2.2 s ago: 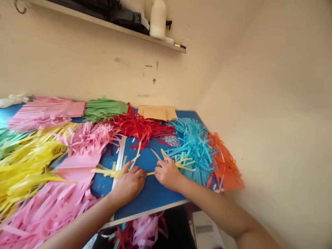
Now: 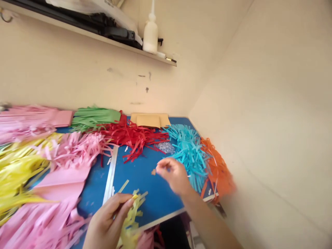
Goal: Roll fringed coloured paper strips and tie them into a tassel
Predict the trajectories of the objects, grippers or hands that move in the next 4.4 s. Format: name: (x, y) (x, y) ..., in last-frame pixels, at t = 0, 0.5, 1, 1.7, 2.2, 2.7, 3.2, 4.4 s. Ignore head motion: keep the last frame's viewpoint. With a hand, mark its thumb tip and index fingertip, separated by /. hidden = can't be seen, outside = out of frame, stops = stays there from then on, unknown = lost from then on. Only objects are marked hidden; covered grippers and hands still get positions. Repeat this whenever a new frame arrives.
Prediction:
yellow fringed paper tassel: (130, 218) (137, 231) (137, 222) (138, 221) (140, 233) (140, 227) (135, 235) (138, 230)
small clear bead: (157, 169) (149, 204) (149, 207) (150, 206) (149, 207) (147, 201) (148, 203) (152, 214)
left hand: (135, 202)/(135, 202) (145, 211)/(147, 209) (145, 214)/(148, 214) (148, 209)/(151, 211) (145, 214)/(147, 214) (144, 203)/(144, 203) (145, 205)/(146, 206) (148, 217)/(147, 219)
right hand: (158, 167)/(157, 165) (151, 203)/(153, 200) (151, 205)/(151, 204) (153, 207)/(155, 207) (153, 208)/(153, 206) (148, 206)/(146, 199) (151, 206)/(149, 200) (155, 212)/(153, 212)

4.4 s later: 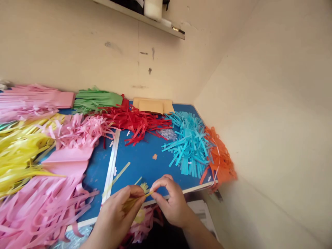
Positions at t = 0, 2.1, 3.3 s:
yellow fringed paper tassel: (136, 206) (152, 207) (139, 227)
thin white ribbon: (218, 160) (170, 174) (156, 196)
left hand: (145, 196)/(145, 197) (149, 193)/(144, 187) (144, 200)/(141, 196)
right hand: (153, 192)/(151, 192) (182, 169)/(179, 172) (154, 192)/(153, 199)

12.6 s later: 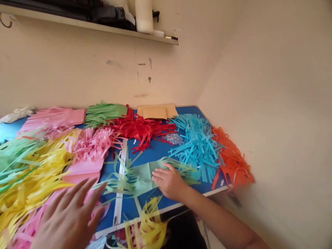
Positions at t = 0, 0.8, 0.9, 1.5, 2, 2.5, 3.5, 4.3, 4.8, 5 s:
light green fringed paper strip: (145, 176) (152, 175) (153, 175) (156, 172) (152, 171) (151, 172) (150, 170) stops
left hand: (110, 203)/(118, 178) (142, 172)/(140, 175) (142, 172)/(139, 175) (142, 172)/(145, 172) (140, 176)/(144, 175) (140, 177)/(142, 178) (140, 172)/(144, 174) (137, 174)/(138, 175) (142, 170)/(138, 174) (140, 170)/(140, 171)
right hand: (157, 183)/(150, 180) (161, 173)/(164, 174) (161, 172)/(164, 174) (167, 169)/(164, 164) (166, 175)/(162, 170) (161, 174)/(162, 173) (158, 172)/(159, 173) (161, 170)/(163, 170) (162, 167)/(165, 168) (163, 166)/(164, 166)

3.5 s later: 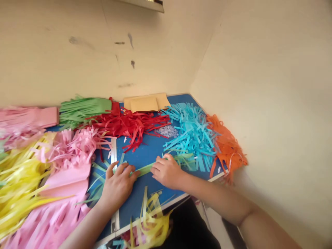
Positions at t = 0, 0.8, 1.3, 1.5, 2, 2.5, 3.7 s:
left hand: (133, 174)/(139, 175) (131, 177)/(132, 177) (136, 171)/(131, 176) (134, 171)/(134, 173) (144, 170)/(144, 171) (135, 176)/(139, 175) (141, 173)/(147, 173)
right hand: (154, 170)/(155, 171) (156, 167)/(159, 167) (158, 165)/(161, 165) (159, 163)/(159, 163) (154, 164)/(158, 164) (156, 163)/(158, 166) (152, 173)/(154, 173)

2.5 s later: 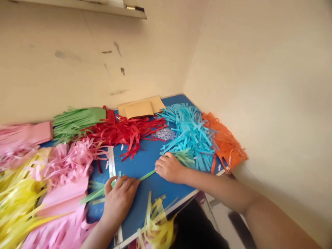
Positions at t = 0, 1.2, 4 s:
left hand: (135, 184)/(139, 182) (140, 180)/(146, 179) unknown
right hand: (155, 168)/(158, 170) (152, 179)/(154, 179) (169, 140)/(172, 139)

